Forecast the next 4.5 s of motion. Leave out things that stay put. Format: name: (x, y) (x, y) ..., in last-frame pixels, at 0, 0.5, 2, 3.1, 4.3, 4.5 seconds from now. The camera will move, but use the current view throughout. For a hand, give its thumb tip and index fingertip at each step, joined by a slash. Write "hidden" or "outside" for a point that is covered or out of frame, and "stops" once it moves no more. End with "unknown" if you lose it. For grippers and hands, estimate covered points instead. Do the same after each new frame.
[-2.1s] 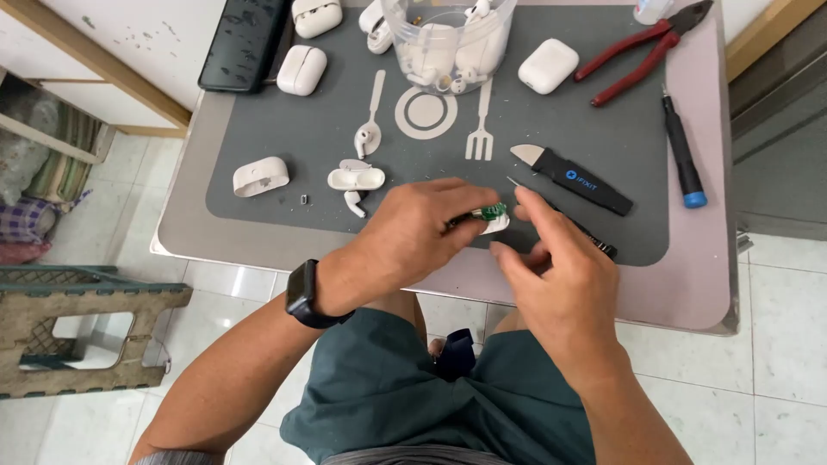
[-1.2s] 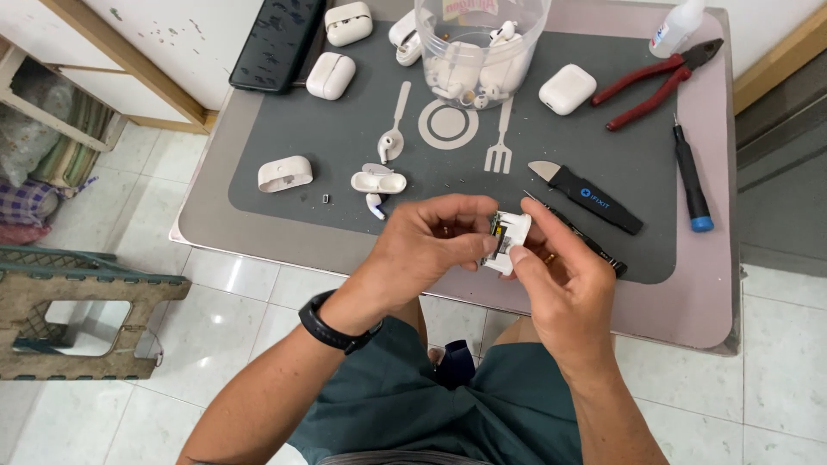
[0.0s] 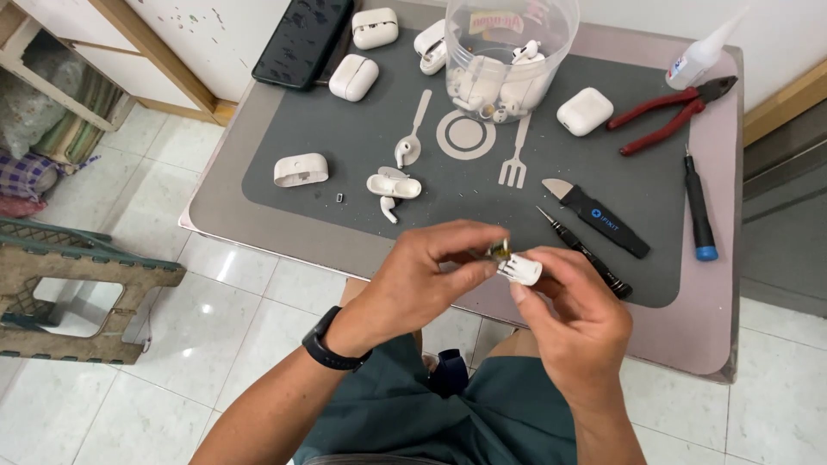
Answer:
white earbud case insert with green circuit board: (516, 265) (515, 277) (500, 267) (506, 271) stops
left hand: (494, 264)/(510, 236) (471, 269)/(490, 278) (492, 281)/(491, 246) stops
right hand: (515, 285)/(524, 257) (526, 284)/(532, 284) (513, 304)/(540, 253) (517, 301)/(546, 260) (532, 286)/(537, 263) (529, 290)/(542, 265)

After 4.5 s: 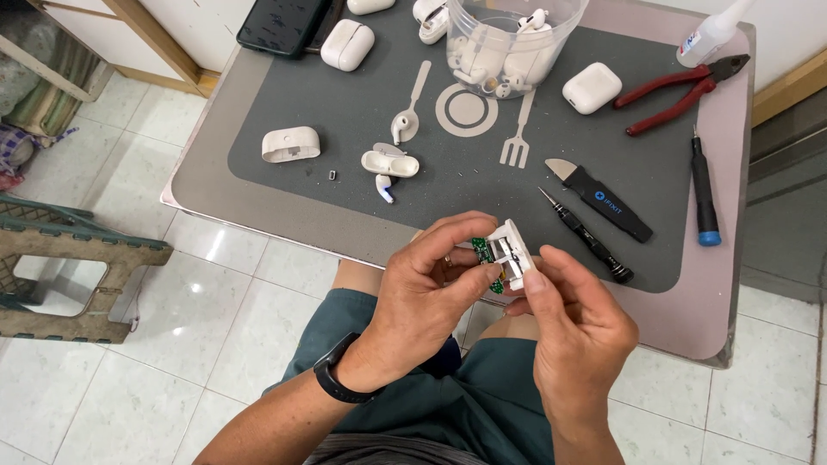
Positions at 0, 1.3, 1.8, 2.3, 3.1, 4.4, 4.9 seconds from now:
white earbud case insert with green circuit board: (504, 258) (507, 270) (513, 272) (515, 268) (515, 261) stops
left hand: (493, 268)/(494, 228) (500, 287)/(502, 221) (501, 282)/(510, 232) (497, 254)/(509, 243) (502, 258)/(512, 228) (512, 248)/(525, 224) (517, 238)/(526, 214)
right hand: (531, 274)/(545, 249) (533, 295)/(564, 251) (548, 285)/(544, 257) (540, 267)/(524, 269) (546, 252)/(527, 270) (556, 249)/(542, 282) (551, 253)/(532, 262)

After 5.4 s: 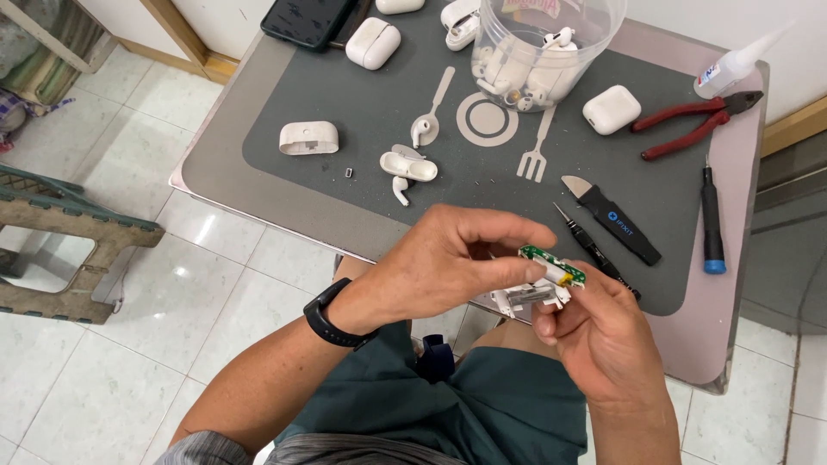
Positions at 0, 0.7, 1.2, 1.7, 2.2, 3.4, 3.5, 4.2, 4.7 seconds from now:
white earbud case insert with green circuit board: (540, 282) (538, 274) (534, 271) (524, 273) (518, 274) (510, 281) (512, 279) (518, 282) (524, 279)
left hand: (538, 272)/(555, 243) (500, 281)/(510, 297) (531, 279)/(542, 252) (526, 279)/(534, 247) (525, 289)/(529, 243) (512, 286)/(516, 237) (514, 285)/(515, 234) (520, 287)/(520, 233) (524, 288)/(527, 232)
right hand: (568, 275)/(545, 283) (579, 286)/(564, 289) (568, 292)/(558, 291) (547, 292)/(540, 291) (538, 297)/(538, 290) (536, 286)/(525, 287) (534, 290)/(527, 282) (542, 291)/(536, 282) (550, 290)/(540, 280)

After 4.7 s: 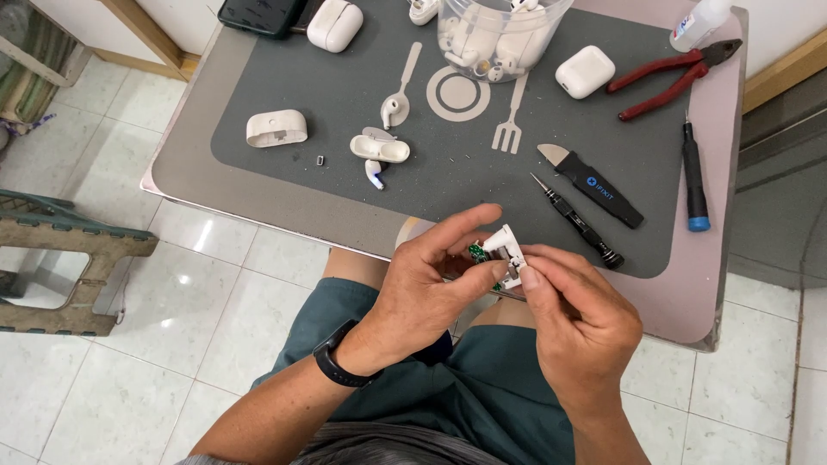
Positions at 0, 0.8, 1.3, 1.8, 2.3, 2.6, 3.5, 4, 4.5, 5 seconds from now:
white earbud case insert with green circuit board: (501, 258) (514, 251) (511, 253) (510, 258) (513, 260) (514, 257) (505, 243) (506, 235) (508, 278) (500, 260)
left hand: (502, 268)/(502, 210) (496, 274)/(498, 219) (492, 266)/(493, 222) (487, 252)/(487, 239) (490, 251)/(496, 232) (493, 251)/(498, 227) (492, 259)/(494, 205) (498, 245)/(508, 203) (497, 264)/(536, 250) (491, 265)/(506, 245)
right hand: (526, 267)/(517, 258) (539, 267)/(535, 262) (534, 268)/(533, 268) (534, 269)/(532, 275) (533, 269)/(530, 273) (537, 268)/(529, 261) (512, 270)/(511, 278) (519, 256)/(512, 234) (526, 262)/(506, 268) (514, 288)/(518, 250)

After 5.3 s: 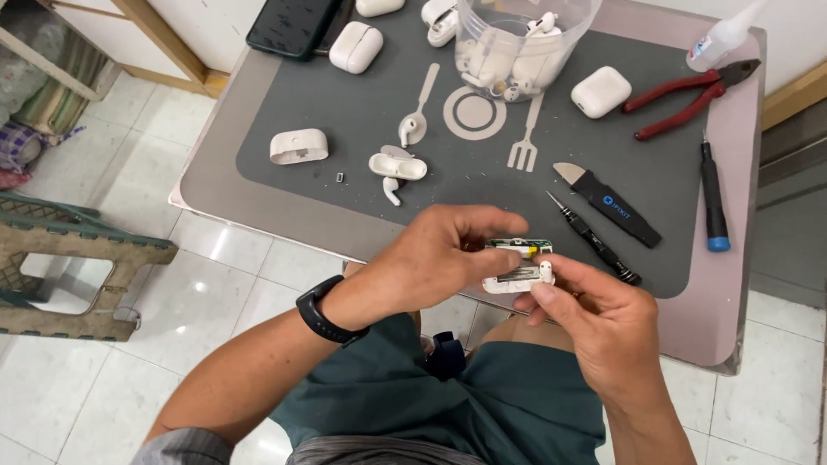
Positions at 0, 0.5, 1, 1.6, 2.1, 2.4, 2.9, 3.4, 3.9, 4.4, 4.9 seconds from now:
white earbud case insert with green circuit board: (519, 266) (528, 257) (524, 271) (530, 271) (527, 280) (514, 271) (527, 267) (532, 265) (535, 277) stops
left hand: (516, 255)/(526, 232) (503, 264)/(513, 258) (508, 274)/(497, 281) (529, 290)/(493, 281) (509, 297)/(486, 235) (497, 282)/(495, 230) (506, 285)/(500, 232) (515, 283)/(500, 215) (514, 285)/(503, 221) (515, 292)/(512, 240) (506, 293)/(501, 243)
right hand: (538, 290)/(538, 257) (537, 286)/(538, 257) (531, 297)/(532, 267) (537, 296)/(539, 264) (546, 311)/(555, 286) (535, 309)/(542, 276) (534, 294)/(578, 240) (534, 294)/(605, 241) (523, 301)/(597, 245) (545, 304)/(572, 255) (557, 292)/(550, 262)

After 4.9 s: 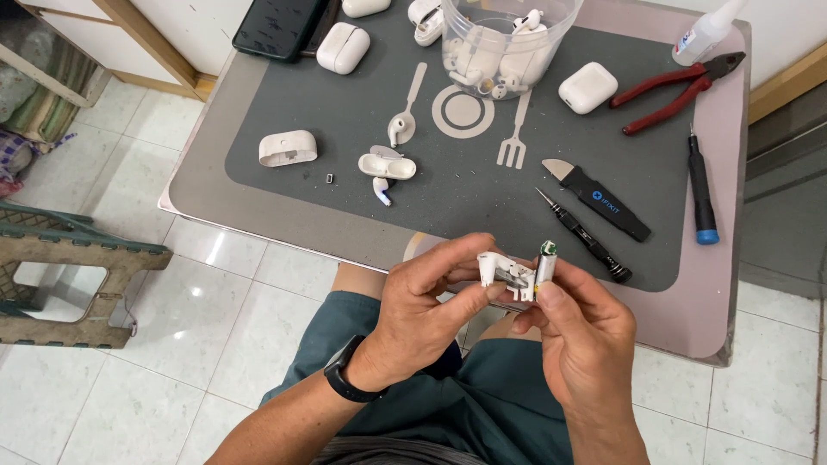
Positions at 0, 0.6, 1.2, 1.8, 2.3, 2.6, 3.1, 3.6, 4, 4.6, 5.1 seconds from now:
white earbud case insert with green circuit board: (517, 274) (498, 275) (503, 275) (520, 256) (526, 252) (523, 252) (515, 242) (519, 224) (516, 225) (510, 232) (510, 229)
left hand: (494, 289)/(488, 240) (488, 282)/(480, 241) (484, 276)/(487, 228) (511, 247)/(518, 223) (525, 280)/(526, 257) (505, 261)/(512, 238) (515, 276)/(533, 237) (501, 238)/(507, 214) (497, 241)/(511, 198) (497, 249)/(506, 212) (491, 239)/(487, 210)
right hand: (546, 287)/(540, 257) (506, 292)/(516, 292) (566, 272)/(548, 249) (535, 276)/(536, 241) (511, 285)/(547, 234) (536, 273)/(533, 247) (511, 267)/(512, 240) (508, 247)/(511, 231) (507, 246)/(509, 234) stops

